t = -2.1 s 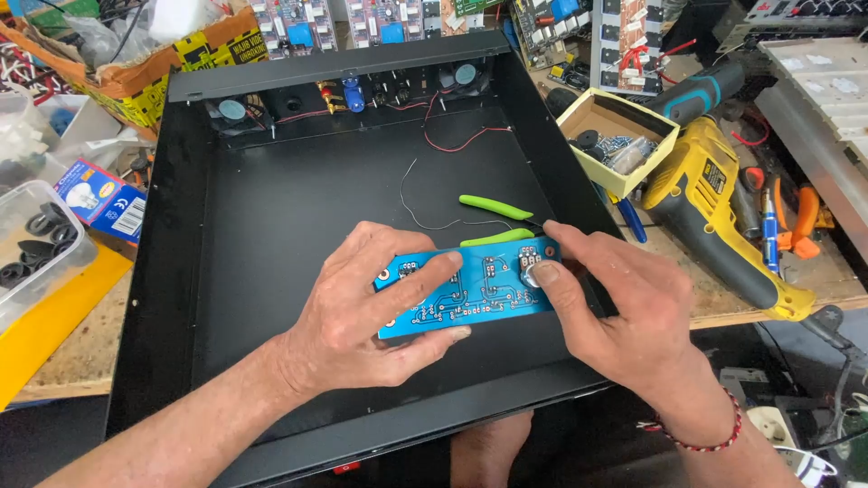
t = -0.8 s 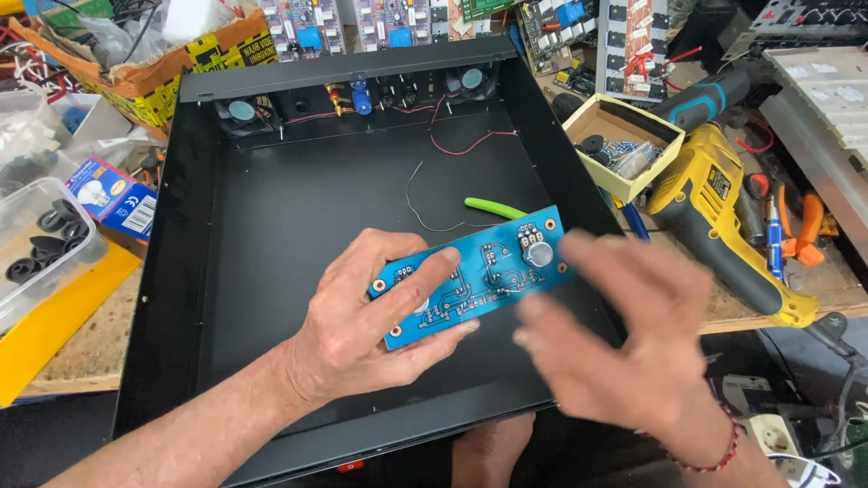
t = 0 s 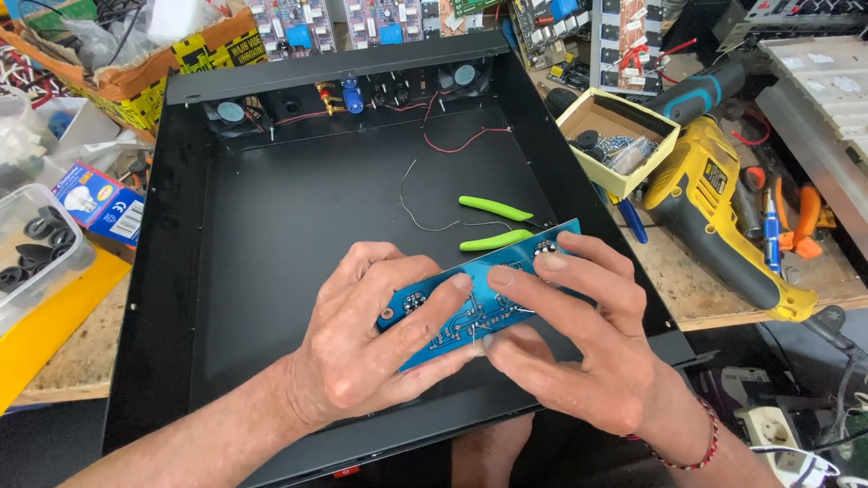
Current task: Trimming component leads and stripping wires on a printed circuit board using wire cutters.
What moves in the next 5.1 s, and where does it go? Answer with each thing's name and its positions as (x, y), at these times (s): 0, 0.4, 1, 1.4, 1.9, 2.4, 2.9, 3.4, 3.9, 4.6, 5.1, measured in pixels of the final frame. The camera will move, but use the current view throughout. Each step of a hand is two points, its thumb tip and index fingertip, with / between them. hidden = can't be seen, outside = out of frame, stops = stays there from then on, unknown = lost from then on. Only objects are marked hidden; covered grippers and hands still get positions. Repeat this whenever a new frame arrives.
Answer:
blue printed circuit board: (477, 296) (477, 302) (480, 302) (484, 292) (489, 300) (489, 302) (480, 289) (471, 272) (491, 287) (483, 300) (487, 301)
left hand: (486, 334)/(457, 283) (492, 350)/(460, 288) (488, 340)/(460, 281) (487, 330)/(453, 273) (481, 331)/(466, 296) (485, 332)/(470, 296) (487, 330)/(448, 265) (462, 301)/(441, 246) (421, 257)/(454, 274) (424, 248)/(452, 340) (430, 256)/(470, 326)
right hand: (498, 317)/(496, 341) (496, 338)/(489, 351) (490, 331)/(483, 338) (628, 368)/(607, 338) (516, 344)/(517, 329) (510, 346)/(503, 338) (565, 339)/(583, 338) (570, 274)/(564, 264) (578, 259)/(573, 268) (558, 269)/(553, 284) (560, 266)/(556, 282)

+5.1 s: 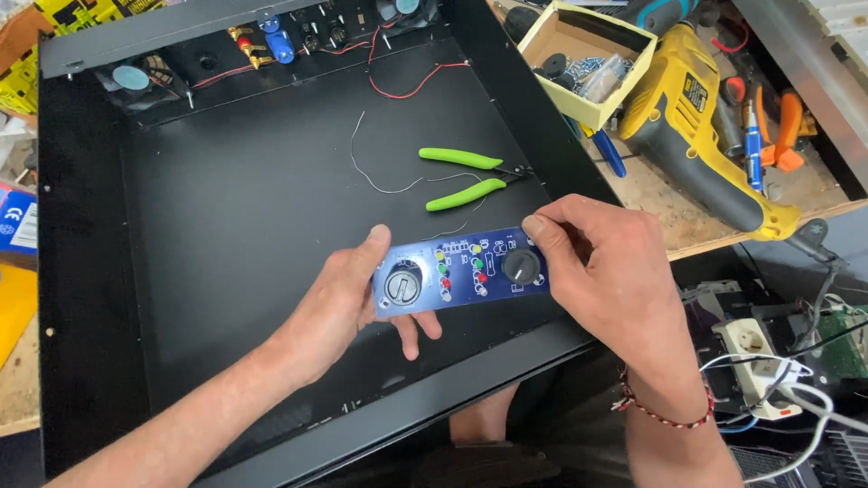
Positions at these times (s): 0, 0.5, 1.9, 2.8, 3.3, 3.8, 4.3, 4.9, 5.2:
blue printed circuit board: (460, 270) (460, 271) (383, 195) (355, 195) (366, 222) (353, 152) (450, 215) (781, 427) (791, 452)
green-handled wire cutters: (473, 176) (473, 176) (473, 176) (453, 180) (490, 115) (726, 429) (646, 443) (735, 481) outside
left hand: (387, 230)/(445, 298) (390, 233)/(442, 300) (347, 229)/(350, 181) (361, 224)/(300, 155) (378, 263)/(288, 188) (318, 285)/(352, 261) (515, 365)/(524, 345) (724, 477)/(748, 383) outside/(783, 420)
right hand: (536, 221)/(533, 238) (537, 223)/(534, 239) (639, 148)/(651, 184) (503, 190)/(498, 194) (517, 132)/(520, 138) (746, 443)/(764, 438) (645, 487)/(662, 432) (707, 482)/(717, 465) outside/(796, 487)

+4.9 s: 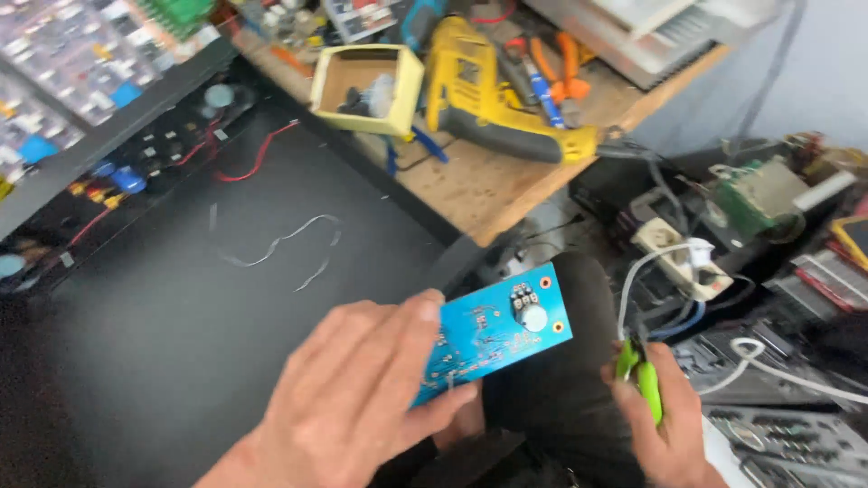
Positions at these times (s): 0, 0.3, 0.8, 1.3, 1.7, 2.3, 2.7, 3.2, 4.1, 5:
blue printed circuit board: (481, 332) (534, 343) (504, 311) (497, 307) (490, 302) (494, 305) (497, 307) (500, 310) (501, 310) (506, 314)
green-handled wire cutters: (639, 371) (622, 407) (596, 366) (564, 353) (554, 348) (557, 349) (559, 348) (567, 342) (561, 347) (572, 346)
left hand: (472, 387)/(425, 314) (535, 385)/(506, 323) (504, 358)/(456, 316) (498, 351)/(454, 313) (490, 347)/(449, 308) (499, 350)/(455, 313) (500, 350)/(459, 316) (502, 353)/(461, 320) (506, 359)/(466, 321) (508, 364)/(473, 329)
right hand: (614, 383)/(622, 365) (590, 414)/(622, 360) (553, 368)/(598, 315) (533, 358)/(577, 309) (532, 346)/(568, 308) (536, 347)/(565, 308) (543, 337)/(563, 309) (550, 333)/(571, 306) (540, 340)/(566, 306) (538, 341)/(580, 297)

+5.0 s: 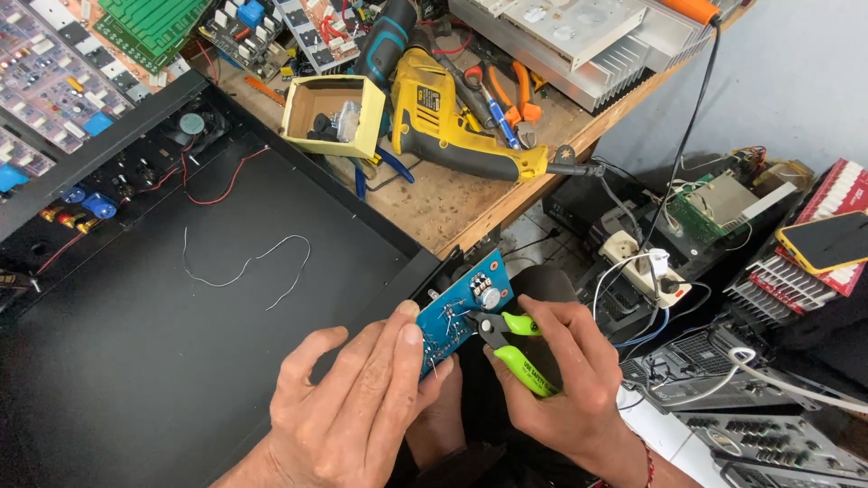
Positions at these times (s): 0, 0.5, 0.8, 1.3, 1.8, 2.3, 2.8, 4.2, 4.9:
green-handled wire cutters: (513, 344) (507, 347) (507, 345) (514, 345) (508, 344) (504, 343) (506, 341) (501, 331) (524, 334)
left hand: (453, 363)/(416, 330) (457, 365)/(420, 334) (459, 365)/(422, 333) (458, 363)/(421, 333) (461, 363)/(427, 335) (457, 363)/(433, 339) (459, 362)/(433, 337) (452, 358)/(423, 322) (456, 359)/(423, 322)
right hand: (491, 345)/(526, 301) (488, 345)/(518, 307) (495, 338)/(514, 311) (490, 346)/(525, 306) (484, 348)/(521, 296) (483, 342)/(518, 297) (500, 333)/(514, 313) (532, 314)/(520, 301) (523, 318)/(543, 291)

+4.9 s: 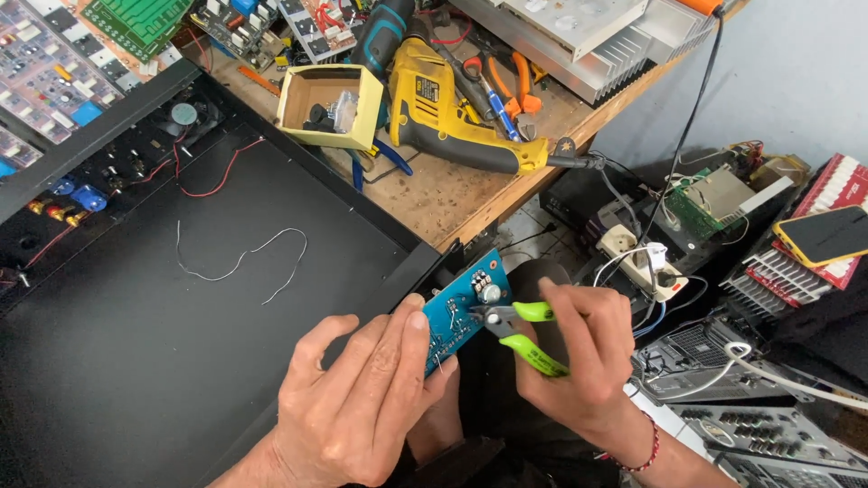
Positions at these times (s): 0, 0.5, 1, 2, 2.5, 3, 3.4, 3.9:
green-handled wire cutters: (523, 331) (507, 334) (517, 333) (512, 337) (514, 335) (566, 343) (523, 354) (511, 344)
left hand: (456, 357)/(422, 319) (454, 353)/(416, 313) (457, 352)/(419, 314) (465, 367)/(426, 331) (466, 365)/(428, 329) (459, 359)/(419, 326) (465, 367)/(422, 338) (462, 364)/(421, 331)
right hand: (522, 314)/(543, 286) (518, 316)/(530, 291) (525, 315)/(539, 287) (551, 320)/(530, 289) (543, 313)/(528, 291) (549, 323)/(572, 286) (524, 339)/(548, 304) (527, 327)/(536, 299)

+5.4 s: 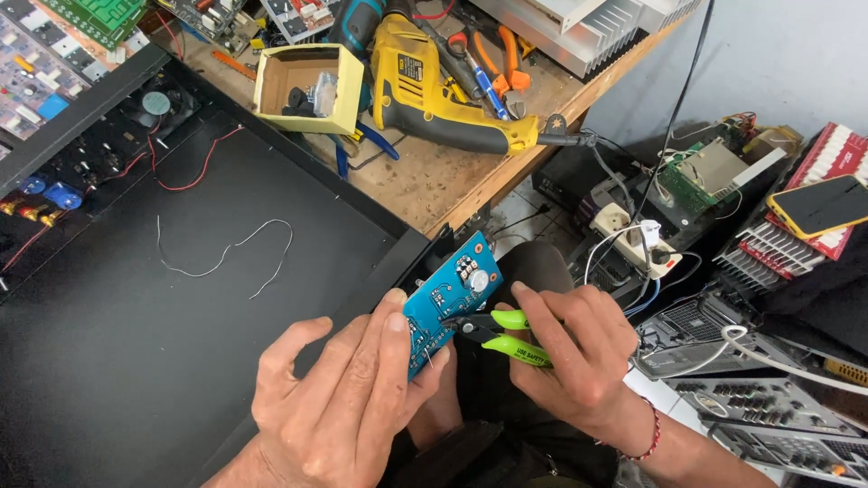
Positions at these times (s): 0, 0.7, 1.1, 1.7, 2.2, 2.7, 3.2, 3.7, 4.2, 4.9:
blue printed circuit board: (435, 308) (436, 307) (433, 305) (435, 306) (438, 316) (438, 310) (404, 276) (313, 369) (259, 399) (264, 377)
green-handled wire cutters: (500, 332) (500, 330) (503, 328) (502, 329) (577, 302) (562, 232) (453, 129) (467, 293) (398, 347) (389, 350)
left hand: (449, 351)/(402, 317) (448, 349)/(402, 316) (447, 347)/(399, 314) (449, 350)/(400, 317) (443, 350)/(397, 321) (444, 391)/(383, 299) (322, 240)/(442, 224) (214, 376)/(352, 297) (165, 438)/(279, 330) (174, 399)/(265, 304)
right hand: (543, 320)/(520, 289) (537, 313)/(517, 281) (537, 310)/(518, 283) (538, 310)/(517, 285) (532, 294)/(540, 268) (493, 265)/(495, 251) (410, 184)/(403, 170) (472, 274)/(439, 222) (397, 325)/(380, 287) (394, 321)/(375, 295)

